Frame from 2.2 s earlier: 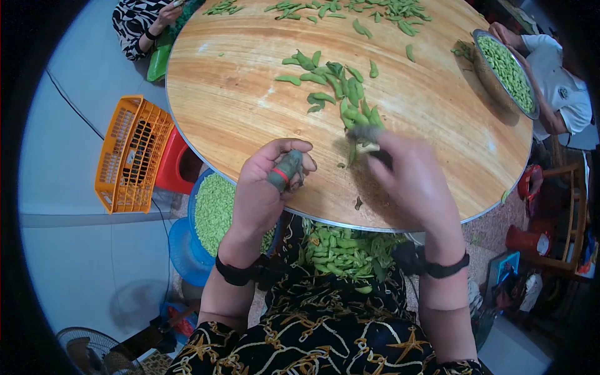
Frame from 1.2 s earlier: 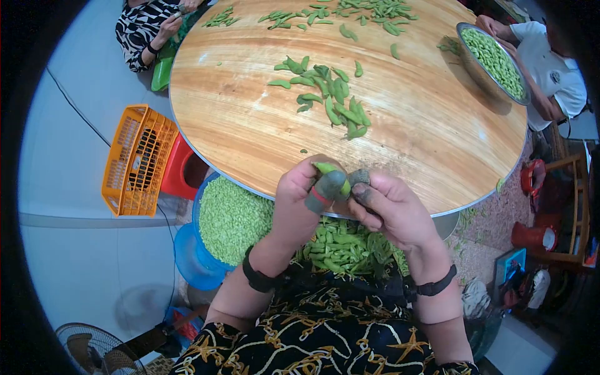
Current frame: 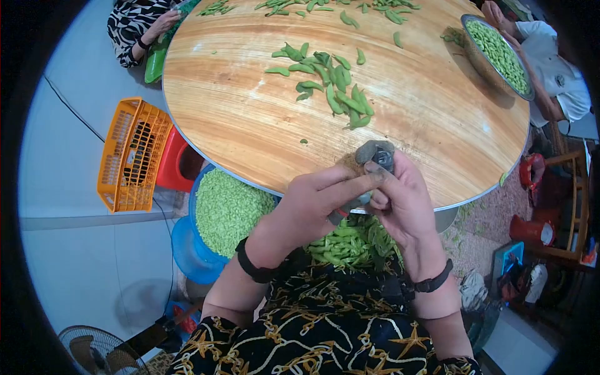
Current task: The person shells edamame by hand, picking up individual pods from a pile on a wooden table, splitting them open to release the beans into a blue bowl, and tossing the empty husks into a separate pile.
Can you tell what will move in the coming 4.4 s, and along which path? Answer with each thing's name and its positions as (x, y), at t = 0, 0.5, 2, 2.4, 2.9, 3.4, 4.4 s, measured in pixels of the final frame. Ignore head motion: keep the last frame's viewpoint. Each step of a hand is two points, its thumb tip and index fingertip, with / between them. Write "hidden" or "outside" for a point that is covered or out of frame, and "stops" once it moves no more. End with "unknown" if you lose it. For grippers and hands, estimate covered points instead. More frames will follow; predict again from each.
green edamame pod: (361, 122) (359, 121) (339, 166) (373, 181) hidden hidden hidden
green edamame pod: hidden hidden (367, 109) (366, 107) (352, 154) (356, 181) (349, 198)
left hand: (354, 204)/(371, 178) (274, 137)/(278, 124) (345, 178)/(344, 160) (346, 178)/(361, 167) (344, 163)/(345, 144) (355, 173)/(359, 171) (353, 192)/(368, 163)
right hand: (372, 167)/(364, 158) (370, 142)/(373, 126) (363, 171)/(349, 176) (378, 113)/(387, 116) (373, 168)/(367, 187) (367, 182)/(362, 196) (372, 166)/(370, 178)

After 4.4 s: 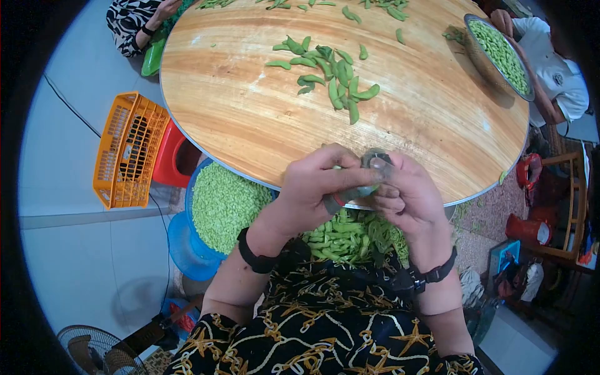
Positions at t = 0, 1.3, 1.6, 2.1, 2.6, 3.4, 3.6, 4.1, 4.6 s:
green edamame pod: (353, 111) (350, 165) (353, 172) (349, 179) (296, 145) hidden hidden hidden hidden
green edamame pod: hidden (336, 95) (336, 95) (336, 95) (330, 97) (340, 180) (351, 177) (352, 178) (354, 186)
left hand: (356, 187)/(373, 158) (342, 154)/(349, 145) (351, 153)/(352, 156) (348, 172)/(350, 166) (290, 156)/(300, 134) (333, 174)/(337, 165) (342, 177)/(347, 169) (343, 168)/(341, 162) (354, 177)/(350, 166)
right hand: (377, 161)/(374, 173) (364, 173)/(359, 187) (375, 167)/(364, 189) (359, 174)/(353, 190) (325, 118)/(339, 108) (346, 170)/(343, 191) (362, 169)/(356, 189) (363, 177)/(350, 192) (360, 183)/(360, 186)

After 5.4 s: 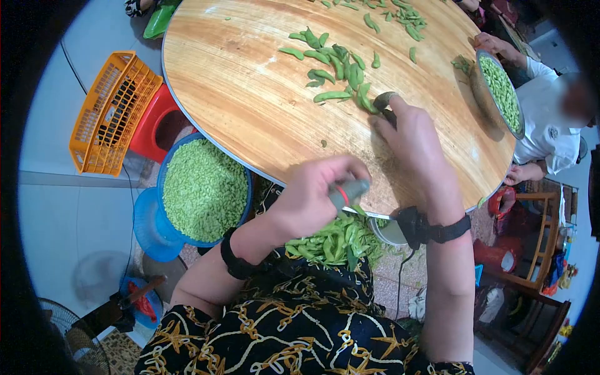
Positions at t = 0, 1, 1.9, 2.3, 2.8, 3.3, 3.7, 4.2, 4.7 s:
curved green edamame pod: (375, 106) (358, 158) (333, 108) hidden hidden hidden hidden hidden hidden
green edamame pod: (363, 94) (363, 94) (361, 97) (353, 116) stops
left hand: (362, 189)/(364, 185) (351, 162)/(357, 157) (321, 130)/(334, 98) (343, 162)/(337, 121) (330, 176)/(341, 159) (331, 176)/(346, 155) (335, 173)/(344, 152) (324, 156)/(329, 145) (309, 124)/(318, 117)
right hand: (382, 118)/(387, 109) (379, 180)/(363, 195) (372, 105)/(372, 98) (354, 149)/(356, 148) (356, 169)/(371, 170) (357, 164)/(370, 167) (364, 163)/(373, 166) (346, 148)/(358, 152) (357, 178)/(355, 175)

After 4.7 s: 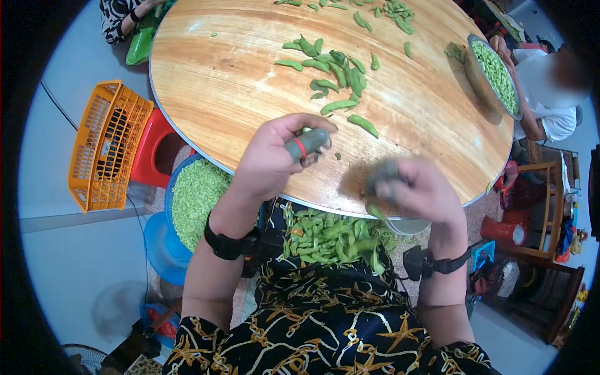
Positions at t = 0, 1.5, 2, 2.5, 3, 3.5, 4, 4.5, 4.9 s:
green edamame pod: (363, 125) (375, 165) (367, 163) hidden hidden hidden hidden hidden hidden
long green edamame pod: (338, 106) (338, 106) (338, 106) (338, 106) (338, 106) (338, 106) (338, 106) (338, 105) (369, 131)
left hand: (325, 144)/(333, 135) (389, 171)/(390, 170) (374, 173)/(373, 149) (332, 176)/(342, 153) (346, 178)/(355, 156) (362, 227)/(368, 209) (189, 201)/(188, 195) (341, 127)/(347, 111) (380, 147)/(377, 140)
right hand: (378, 191)/(374, 187) (394, 185)/(387, 194) (399, 147)/(390, 143) (359, 143)/(358, 141) (360, 172)/(364, 153) (371, 195)/(363, 177) (365, 257)/(358, 249) (361, 245)/(356, 235) (409, 197)/(400, 191)

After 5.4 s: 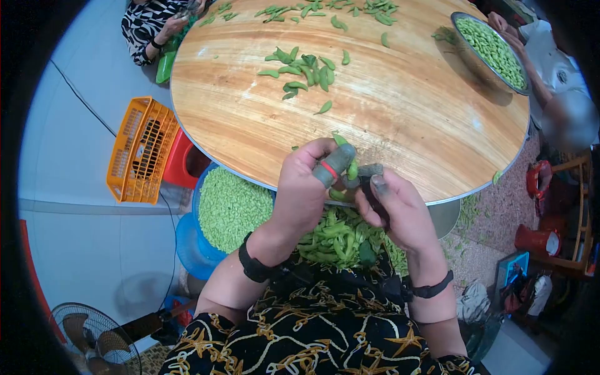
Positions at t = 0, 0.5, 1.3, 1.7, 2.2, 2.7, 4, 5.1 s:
long green edamame pod: (348, 156) (346, 169) (345, 164) (331, 181) hidden hidden hidden hidden
small green edamame pod: (324, 108) (324, 108) (324, 108) (324, 108) (324, 108) (327, 121) (310, 146) hidden
handful of edamame pods: (382, 11) (382, 11) (382, 11) (382, 11) (382, 11) (382, 11) (382, 11) (341, 15)
left hand: (348, 149)/(350, 160) (340, 165)/(341, 165) (323, 179)/(320, 142) (301, 182)/(309, 156) (275, 129)/(286, 123) (302, 126)/(311, 119) (303, 159)/(318, 138) (301, 168)/(319, 162)
right hand: (371, 177)/(363, 197) (355, 178)/(351, 194) (337, 170)/(343, 139) (323, 164)/(322, 141) (332, 164)/(321, 149) (321, 130)/(328, 129) (328, 155)/(327, 159) (341, 6)/(344, 3)

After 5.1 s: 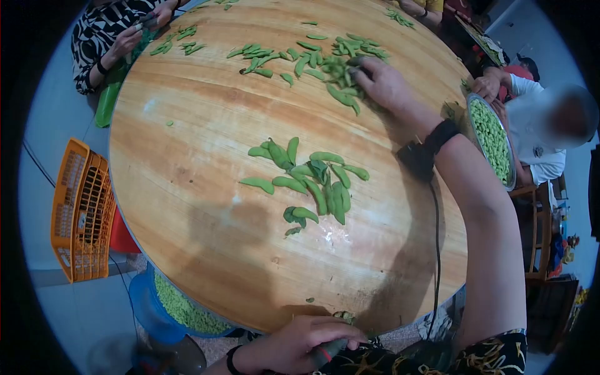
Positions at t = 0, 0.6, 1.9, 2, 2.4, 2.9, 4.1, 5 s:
handful of edamame pods: (343, 77) (330, 231) (370, 217) stops
green edamame pod: hidden hidden (254, 245) (260, 247) (356, 352) (366, 360) (350, 350) hidden
green edamame pod: hidden hidden hidden (380, 284) (380, 284) (380, 284) (379, 285) (361, 343)
left hand: (345, 350)/(361, 339) (336, 348)/(357, 343) (260, 255)/(240, 246) (264, 262)/(247, 254) (352, 364)/(348, 357) (362, 359)/(365, 352) (336, 346)/(346, 344) (365, 361)/(369, 348)
right hand: (353, 72)/(354, 64) (315, 199)/(302, 174) (293, 303)/(293, 293) (304, 340)/(308, 332) (368, 358)/(361, 354) (381, 361)/(371, 364) (396, 298)/(395, 288) (387, 356)/(366, 359)

